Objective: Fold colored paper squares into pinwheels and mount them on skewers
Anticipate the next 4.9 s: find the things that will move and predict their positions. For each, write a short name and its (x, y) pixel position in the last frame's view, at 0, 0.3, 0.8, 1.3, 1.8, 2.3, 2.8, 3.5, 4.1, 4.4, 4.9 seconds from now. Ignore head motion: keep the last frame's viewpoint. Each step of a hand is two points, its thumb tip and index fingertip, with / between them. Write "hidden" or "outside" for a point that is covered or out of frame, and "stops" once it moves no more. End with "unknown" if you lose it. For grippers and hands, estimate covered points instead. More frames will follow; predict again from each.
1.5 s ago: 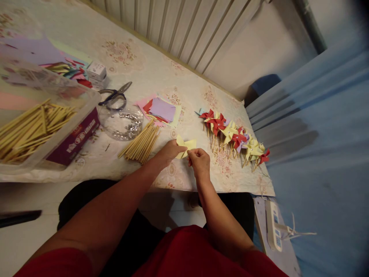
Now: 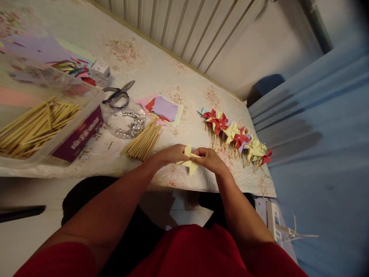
yellow paper pinwheel: (190, 159) (190, 160) (195, 151) (189, 148) (189, 149) (188, 146) stops
left hand: (188, 161)/(191, 161) (187, 161)/(190, 161) (193, 143)/(194, 149) (192, 149)/(193, 147) (191, 148)/(192, 147) (189, 146)/(189, 144) (188, 147)/(189, 146) unknown
right hand: (192, 159)/(194, 160) (192, 160)/(193, 162) (197, 151)/(196, 152) (191, 149)/(190, 150) (197, 146)/(194, 149) (202, 158)/(202, 157) (197, 158)/(196, 153) (193, 150)/(192, 154) stops

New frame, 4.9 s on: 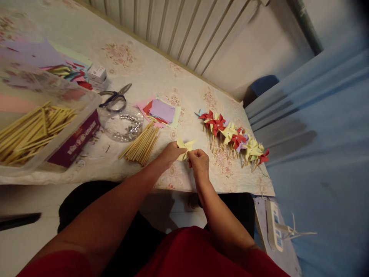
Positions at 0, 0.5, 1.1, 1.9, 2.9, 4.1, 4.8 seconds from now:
yellow paper pinwheel: (184, 149) (184, 148) (181, 150) (171, 146) (178, 150) (183, 147) (185, 147)
left hand: (188, 151)/(189, 149) (189, 151)/(188, 149) (183, 150)/(183, 151) (170, 151)/(172, 147) (178, 154)/(177, 150) (184, 150)/(183, 148) (184, 149)/(183, 150)
right hand: (190, 153)/(191, 156) (189, 152)/(189, 156) (209, 161)/(206, 163) (204, 166)/(202, 168) (202, 167)/(201, 169) stops

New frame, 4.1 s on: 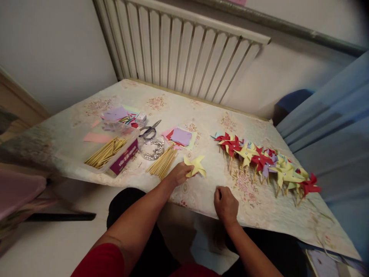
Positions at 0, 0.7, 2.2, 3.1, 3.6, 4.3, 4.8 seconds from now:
right hand: (219, 190)/(217, 190) (219, 190)/(217, 190) (154, 147)/(155, 147) (153, 139)/(152, 144) (209, 186)/(211, 192) (213, 189)/(211, 192) (208, 184)/(207, 186)

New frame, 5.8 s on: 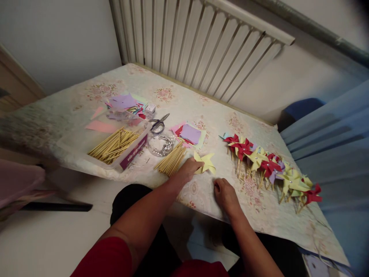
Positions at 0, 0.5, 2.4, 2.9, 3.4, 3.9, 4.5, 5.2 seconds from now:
right hand: (217, 186)/(213, 186) (217, 185)/(214, 184) (221, 183)/(219, 185) (224, 177)/(222, 178) (211, 164)/(209, 166) stops

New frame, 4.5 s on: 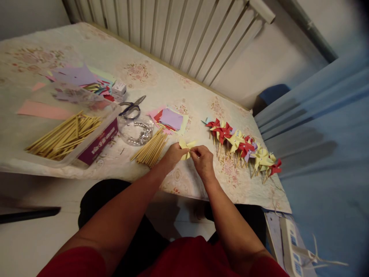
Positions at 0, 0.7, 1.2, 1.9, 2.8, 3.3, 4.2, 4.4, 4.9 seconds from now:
left hand: (192, 150)/(193, 146) (186, 150)/(186, 152) (185, 151)/(186, 152) (185, 151)/(185, 152) (184, 151)/(185, 151) (184, 151)/(185, 151) (187, 151)/(188, 148) stops

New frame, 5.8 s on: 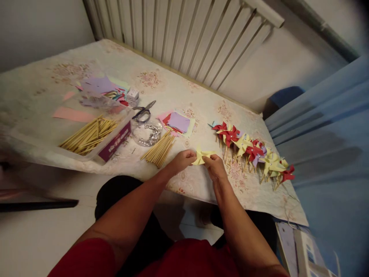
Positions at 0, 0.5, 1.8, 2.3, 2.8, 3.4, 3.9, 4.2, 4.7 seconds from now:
yellow paper pinwheel: (201, 157) (223, 173) (221, 170) stops
wooden skewer: hidden hidden hidden (190, 164) (192, 180) (211, 156) stops
left hand: (196, 159)/(198, 159) (186, 163)/(188, 162) (177, 160)/(177, 157) (185, 172)/(186, 169) (192, 171)/(194, 169) (185, 147)/(179, 146) unknown
right hand: (202, 156)/(206, 158) (224, 173)/(226, 173) (222, 172)/(222, 172) (222, 171)/(222, 173) (222, 171)/(222, 173) (222, 171)/(223, 176) stops

